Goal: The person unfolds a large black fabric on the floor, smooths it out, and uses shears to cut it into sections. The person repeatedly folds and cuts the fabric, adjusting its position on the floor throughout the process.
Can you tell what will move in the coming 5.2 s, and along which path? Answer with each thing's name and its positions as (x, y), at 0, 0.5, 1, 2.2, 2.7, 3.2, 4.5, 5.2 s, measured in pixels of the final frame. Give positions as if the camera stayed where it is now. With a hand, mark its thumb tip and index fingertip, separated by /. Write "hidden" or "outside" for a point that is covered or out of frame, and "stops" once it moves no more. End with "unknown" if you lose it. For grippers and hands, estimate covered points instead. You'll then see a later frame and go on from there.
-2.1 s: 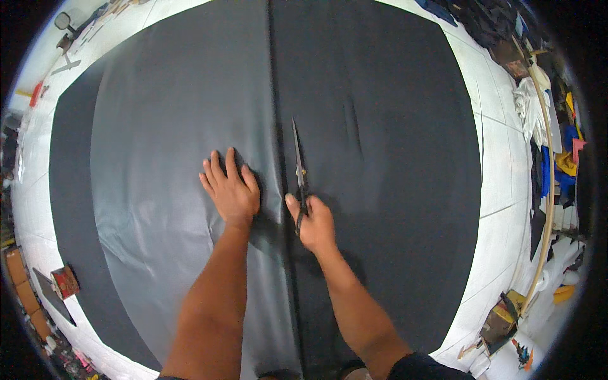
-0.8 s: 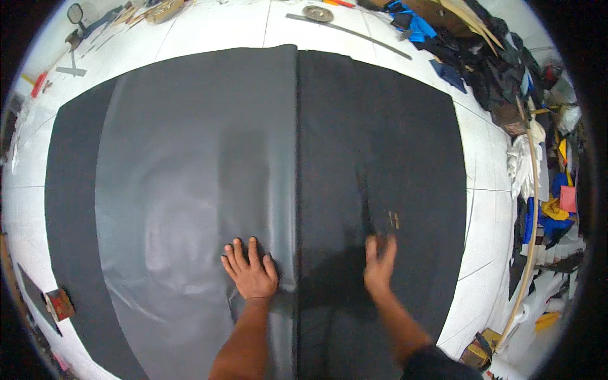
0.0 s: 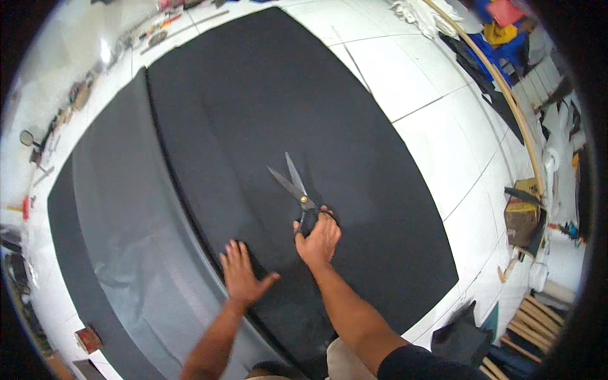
black-handled shears: (304, 200) (415, 295) hidden (423, 363) (423, 363) hidden hidden hidden
smaller black fabric sheet: (463, 342) (463, 342) hidden (465, 371) (482, 316) (532, 312) (425, 325) (416, 334)
left hand: (271, 271)/(242, 245) outside outside outside outside outside/(411, 355) (349, 315)/(361, 295) unknown
right hand: (297, 224)/(321, 208) (396, 291)/(407, 279) (373, 354)/(379, 339) (427, 354)/(442, 341) (507, 300)/(512, 296) unknown

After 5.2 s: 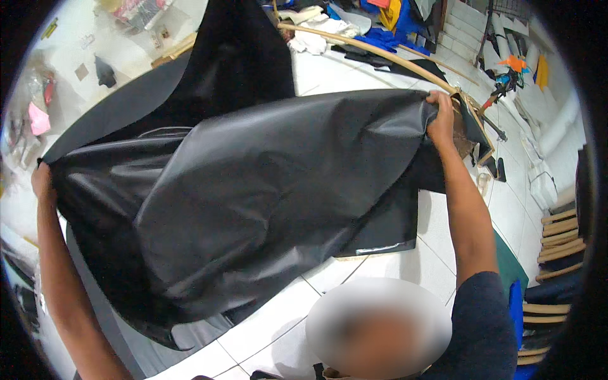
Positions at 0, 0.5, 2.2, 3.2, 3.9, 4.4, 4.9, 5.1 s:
smaller black fabric sheet: (247, 185) (193, 224) hidden (236, 6) outside outside (281, 88) (275, 144)
left hand: (46, 160)/(48, 165) (18, 196)/(22, 181) unknown
right hand: (433, 110)/(432, 98) (386, 237)/(378, 223) unknown

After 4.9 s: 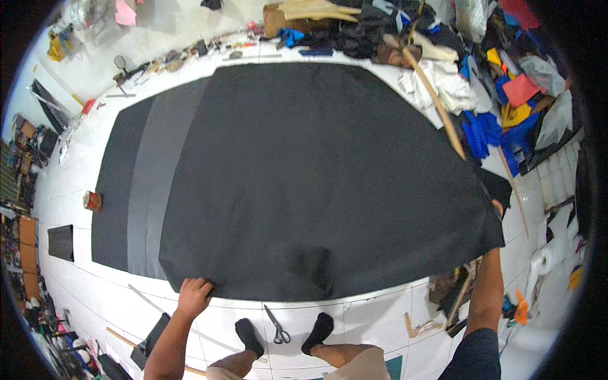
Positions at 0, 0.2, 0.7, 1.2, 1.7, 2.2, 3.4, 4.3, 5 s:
large black fabric with glossy gray face: (152, 176) (152, 176) (152, 176) (160, 213) (162, 206) (160, 197) stops
smaller black fabric sheet: (323, 180) (304, 193) (284, 193) (270, 195) (270, 195) (270, 195) (290, 208) (287, 195) (292, 213)
left hand: (207, 296)/(209, 290) (240, 280)/(241, 275) (258, 281)/(260, 272) (201, 275)/(190, 267) (187, 271)/(185, 266) (142, 264)/(136, 265) (185, 255)/(181, 254) (187, 263)/(185, 265) (179, 261)/(176, 263)
right hand: (493, 199)/(483, 197) (463, 210)/(455, 209) (410, 254)/(422, 252) (295, 273)/(292, 262) (246, 288)/(242, 275) (250, 287)/(247, 273) (369, 265)/(387, 266) (388, 244)/(398, 242) (387, 248)/(389, 249)

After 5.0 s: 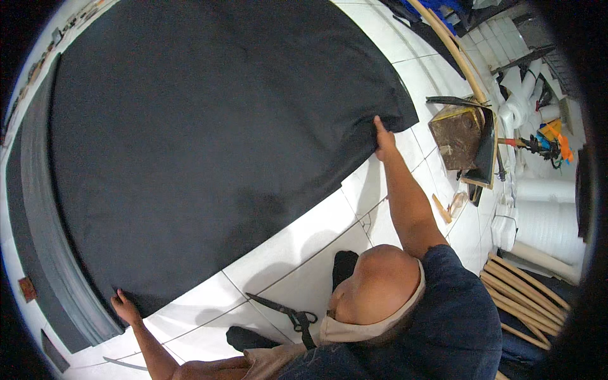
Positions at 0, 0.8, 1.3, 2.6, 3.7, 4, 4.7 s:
large black fabric with glossy gray face: (40, 209) (40, 209) (40, 209) (40, 209) (62, 247) (69, 251) (59, 253)
smaller black fabric sheet: (214, 128) (215, 129) (182, 144) (169, 127) stops
left hand: (116, 291)/(116, 296) (117, 287)/(116, 291) (119, 290)/(118, 290) (145, 281)/(126, 278) (107, 327)/(106, 330) (97, 327)/(95, 336) (67, 305)/(64, 295)
right hand: (374, 117)/(374, 121) (377, 145)/(381, 151) (374, 144)/(393, 135) (312, 209)/(313, 178) (168, 285)/(154, 267) (174, 288)/(160, 268) (170, 292)/(157, 273)

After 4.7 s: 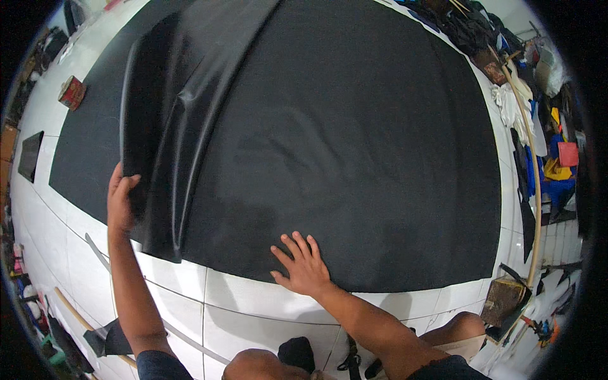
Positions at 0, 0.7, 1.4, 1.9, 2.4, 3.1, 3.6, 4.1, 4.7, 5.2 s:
large black fabric with glossy gray face: (166, 119) (292, 145) (344, 126) (389, 156) (414, 188) (430, 161) (422, 168) (433, 211) (392, 200) (294, 114)
left hand: (134, 176)/(138, 161) (325, 252)/(323, 244) (264, 249)/(247, 226) (270, 267)/(265, 246) (267, 277)/(267, 248) (267, 280)/(267, 252) (265, 278)/(267, 251) (266, 276)/(270, 252) (272, 276)/(273, 252) (259, 276)/(259, 259)
right hand: (276, 273)/(275, 247) (413, 207)/(378, 196) (443, 232)/(437, 233) (439, 241)/(450, 223) (436, 233)/(443, 215) (440, 232)/(444, 229) (439, 231)/(443, 227) (435, 262)/(440, 261) (439, 260)/(442, 258) (426, 287)/(427, 274)

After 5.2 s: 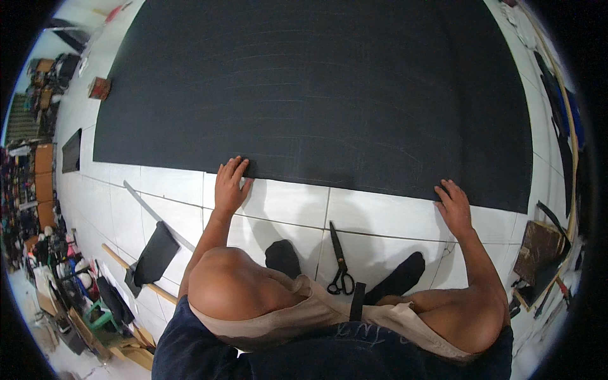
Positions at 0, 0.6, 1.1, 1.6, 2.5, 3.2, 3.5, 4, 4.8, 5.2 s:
black-handled shears: (340, 262) (340, 262) (340, 262) (340, 262) (375, 260) (422, 237) (436, 237) (444, 241) (497, 283) (567, 208)
left hand: (249, 180)/(245, 161) (254, 177)/(238, 174) (259, 185)/(246, 167) (264, 184)/(261, 168) (268, 180)/(268, 169) (241, 185)/(236, 183) (238, 173)/(237, 176) (231, 170)/(231, 178) (188, 345)/(191, 345) (289, 330)/(281, 321)
right hand: (438, 206)/(439, 188) (453, 185)/(460, 171) (465, 184)/(477, 175) (452, 192)/(461, 177) (387, 259)/(383, 252) (433, 245)/(436, 231) (444, 246)/(449, 233) (455, 242)/(465, 241) (493, 270)/(496, 263) (559, 195)/(554, 188)

